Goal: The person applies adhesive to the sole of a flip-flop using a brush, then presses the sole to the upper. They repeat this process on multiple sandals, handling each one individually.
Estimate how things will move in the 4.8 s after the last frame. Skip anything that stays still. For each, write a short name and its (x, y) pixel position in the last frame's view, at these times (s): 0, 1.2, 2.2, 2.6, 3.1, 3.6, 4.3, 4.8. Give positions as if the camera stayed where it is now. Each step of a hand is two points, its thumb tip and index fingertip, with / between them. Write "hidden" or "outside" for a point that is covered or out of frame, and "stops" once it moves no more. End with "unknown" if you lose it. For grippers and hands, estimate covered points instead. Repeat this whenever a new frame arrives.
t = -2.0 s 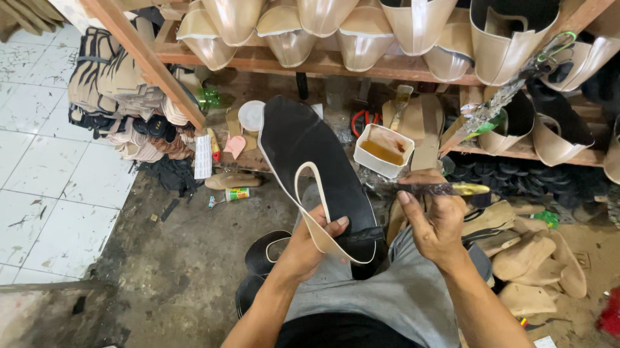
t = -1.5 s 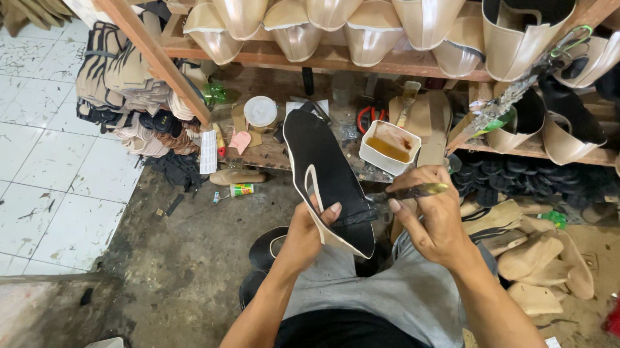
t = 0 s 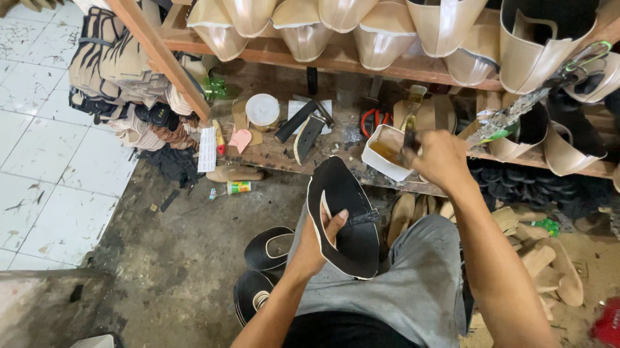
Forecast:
beige shoe upper with black lining: (344, 217) (348, 188) (360, 214) (362, 223) (365, 234) (369, 237) (358, 241) (357, 248)
glue brush with dark and yellow handle: (410, 138) (438, 149) (397, 192) (400, 190) (393, 191) (406, 194) (405, 198) (408, 199)
left hand: (343, 213)/(342, 192) (354, 194)/(353, 175) (343, 196)/(344, 183) (346, 197)/(352, 187) (342, 202)/(350, 190) (352, 205)/(358, 197) (351, 203)/(356, 199) (347, 208)/(349, 199)
right hand: (404, 147)/(418, 143) (428, 154)/(431, 156) (391, 203)/(396, 196) (392, 198)/(393, 190) (387, 205)/(391, 197) (396, 212)/(398, 201) (396, 208)/(396, 200) (393, 213)/(396, 205)

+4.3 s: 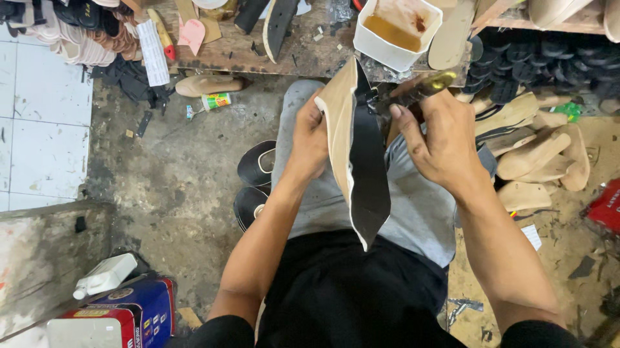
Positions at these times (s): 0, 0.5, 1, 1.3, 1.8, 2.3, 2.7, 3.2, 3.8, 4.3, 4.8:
beige shoe upper with black lining: (355, 150) (353, 158) (355, 167) (352, 172) (330, 151) (346, 138) (342, 114) (340, 115) (321, 121) (326, 121) (344, 111)
glue brush with dark and yellow handle: (412, 92) (415, 93) (444, 93) (436, 96) (481, 106) (420, 86) (454, 85) (438, 74) (439, 3) outside (482, 33)
left hand: (344, 105)/(350, 99) (339, 112)/(342, 101) (355, 111)/(350, 92) (341, 113)/(337, 89) (282, 75)/(276, 55) (364, 125)/(372, 117) (357, 111)/(367, 97) (360, 114)/(369, 103) (344, 117)/(345, 98) (346, 120)/(349, 115) (364, 108)/(367, 105)
right hand: (399, 107)/(399, 95) (395, 113)/(399, 103) (413, 112)/(417, 99) (405, 123)/(407, 111) (436, 119)/(436, 99) (388, 132)/(418, 69) (421, 88)/(423, 73) (411, 80)/(413, 67) (422, 19)/(430, 11) (420, 7)/(432, 2) (445, 55)/(444, 49)

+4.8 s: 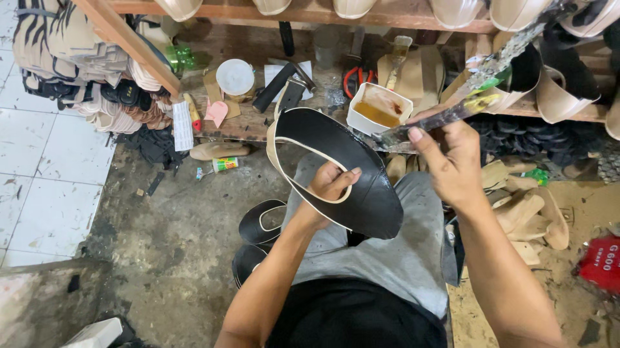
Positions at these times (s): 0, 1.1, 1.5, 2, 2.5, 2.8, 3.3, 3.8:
beige shoe upper with black lining: (339, 174) (301, 175) (299, 186) (317, 198) (313, 193) (314, 186) (322, 195) (320, 193)
glue brush with dark and yellow handle: (441, 118) (434, 135) (417, 151) (421, 145) (407, 154) (440, 142) (417, 159) (414, 171)
left hand: (356, 171)/(359, 169) (342, 169)/(343, 175) (332, 159)/(331, 175) (341, 165)/(335, 194) (332, 155)/(330, 181) (348, 172)/(356, 171) (349, 171)/(351, 184) (342, 165)/(330, 192)
right hand: (416, 132)/(415, 128) (410, 149)/(409, 142) (400, 164)/(398, 155) (400, 151)/(402, 142) (391, 171)/(390, 162) (411, 146)/(410, 138) (392, 164)/(393, 154) (390, 181)/(389, 173)

